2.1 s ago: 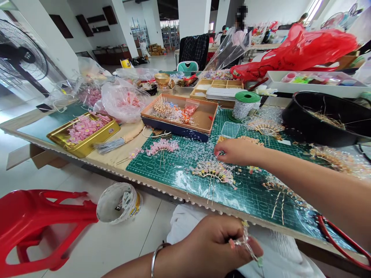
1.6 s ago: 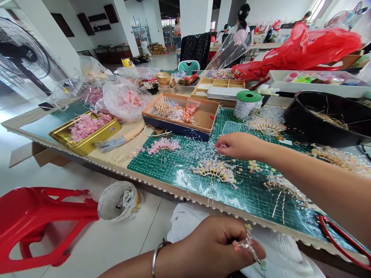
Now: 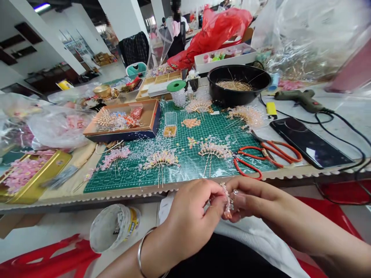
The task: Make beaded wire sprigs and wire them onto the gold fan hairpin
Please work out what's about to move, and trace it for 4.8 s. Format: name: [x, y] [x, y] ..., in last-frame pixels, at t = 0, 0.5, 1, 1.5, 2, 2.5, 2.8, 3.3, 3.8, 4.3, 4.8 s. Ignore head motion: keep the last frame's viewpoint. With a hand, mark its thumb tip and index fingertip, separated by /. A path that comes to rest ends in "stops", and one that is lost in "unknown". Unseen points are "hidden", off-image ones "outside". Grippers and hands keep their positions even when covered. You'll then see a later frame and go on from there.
beaded wire sprig: [228, 202] [235, 212] [213, 188] [212, 184] [213, 186] [212, 191] [211, 191] [209, 190] [183, 170] [215, 205] [216, 189]
left hand: [223, 197]/[224, 206] [226, 202]/[230, 209] [216, 188]/[208, 195] [218, 194]/[214, 192] [217, 190]/[207, 194] [209, 194]/[209, 198] [212, 198]/[209, 202] [215, 193]/[207, 196] [180, 178]/[192, 179] [198, 180]/[191, 159] [218, 193]/[216, 196]
right hand: [232, 198]/[225, 203] [232, 187]/[233, 196] [229, 183]/[236, 194] [226, 184]/[232, 193] [225, 196]/[220, 194] [215, 194]/[217, 198] [214, 196]/[220, 198] [219, 197]/[217, 205] [234, 194]/[241, 202] [228, 186]/[236, 200] [219, 189]/[224, 203]

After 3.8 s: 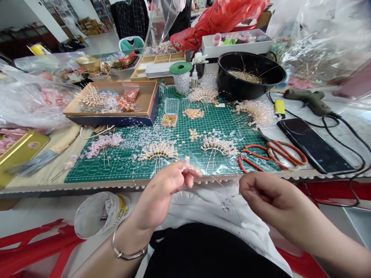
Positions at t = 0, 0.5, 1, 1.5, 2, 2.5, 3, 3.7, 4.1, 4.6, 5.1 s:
beaded wire sprig: [189, 167] [225, 208] [228, 191] [225, 188] [224, 187] [225, 191] [220, 190] [226, 197] [226, 200] stops
left hand: [188, 177]/[202, 178] [214, 182]/[206, 156] [232, 197]/[230, 200] [226, 201]/[224, 205] [225, 200]/[222, 205] [232, 202]/[227, 206] [226, 200]/[227, 208] [232, 207]/[229, 221] [225, 208]/[223, 225] [230, 212]/[231, 225] [227, 212]/[221, 228]
right hand: [244, 196]/[252, 206] [242, 189]/[249, 205] [233, 193]/[235, 207] [232, 195]/[235, 213] [240, 204]/[228, 192] [238, 203]/[229, 203] [263, 218]/[259, 223] [243, 205]/[231, 209] [237, 205]/[241, 218] [237, 206]/[239, 224] [232, 204]/[233, 215]

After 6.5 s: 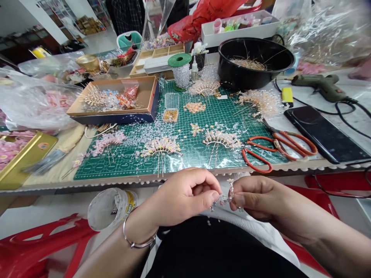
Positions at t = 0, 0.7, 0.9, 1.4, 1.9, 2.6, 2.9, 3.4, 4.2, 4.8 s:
beaded wire sprig: [230, 193] [231, 176] [228, 175] [224, 177] [226, 191] [229, 201] [227, 204] [231, 187] [221, 202] [228, 228]
left hand: [218, 196]/[218, 198] [237, 204]/[230, 208] [224, 203]/[229, 197] [217, 191]/[216, 193] [218, 187]/[198, 195] [234, 205]/[194, 194] [237, 211]/[195, 191] [225, 218]/[225, 212] [212, 199]/[223, 210] [228, 194]/[225, 190]
right hand: [228, 195]/[232, 210] [232, 176]/[241, 197] [229, 172]/[233, 186] [221, 189]/[229, 204] [225, 198]/[230, 215] [227, 205]/[239, 226] [228, 205]/[239, 226] [232, 190]/[231, 203] [232, 195]/[230, 201] unknown

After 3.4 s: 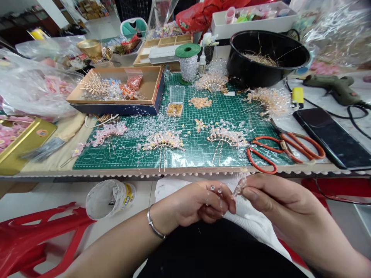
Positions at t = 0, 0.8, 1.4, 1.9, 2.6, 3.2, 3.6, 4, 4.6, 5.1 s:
beaded wire sprig: [239, 186] [228, 201] [233, 227] [239, 191] [243, 174] [230, 180] [231, 182] [223, 173] [226, 176] [236, 187]
left hand: [230, 217]/[230, 210] [220, 197]/[230, 209] [234, 193]/[231, 188] [225, 238]/[228, 240] [193, 187]/[201, 176] [240, 187]/[228, 185] [235, 187]/[233, 194] [224, 171]/[223, 177] [229, 179]/[230, 181] [238, 189]/[234, 191]

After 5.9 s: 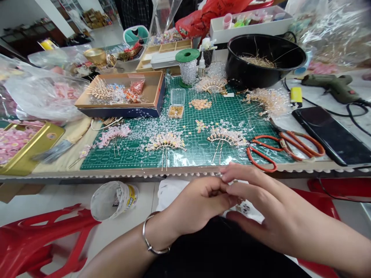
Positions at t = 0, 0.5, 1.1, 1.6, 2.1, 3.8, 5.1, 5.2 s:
beaded wire sprig: [241, 204] [237, 203] [231, 195] [229, 191] [231, 196] hidden hidden hidden
orange-handled scissors: [295, 141] [295, 141] [295, 141] [295, 141] [295, 141] [339, 104] hidden hidden
left hand: [248, 198]/[234, 208] [237, 199]/[228, 204] [236, 191]/[226, 199] [222, 190]/[222, 198] [224, 194]/[222, 203] [281, 38]/[263, 62] [273, 29]/[260, 45] [274, 27]/[260, 44]
right hand: [235, 209]/[225, 196] [238, 204]/[228, 200] [232, 197]/[224, 191] [238, 191]/[242, 199] [233, 197]/[236, 205] [325, 116]/[314, 99] unknown

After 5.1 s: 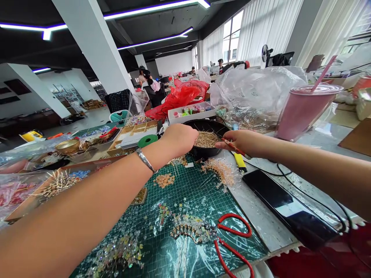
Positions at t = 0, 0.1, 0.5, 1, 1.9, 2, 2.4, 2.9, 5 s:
orange-handled scissors: hidden hidden [260, 203] [265, 220] stops
left hand: [192, 138]/[191, 144] [192, 139]/[190, 145] [185, 195]/[194, 215] outside outside outside outside outside [175, 272]/outside

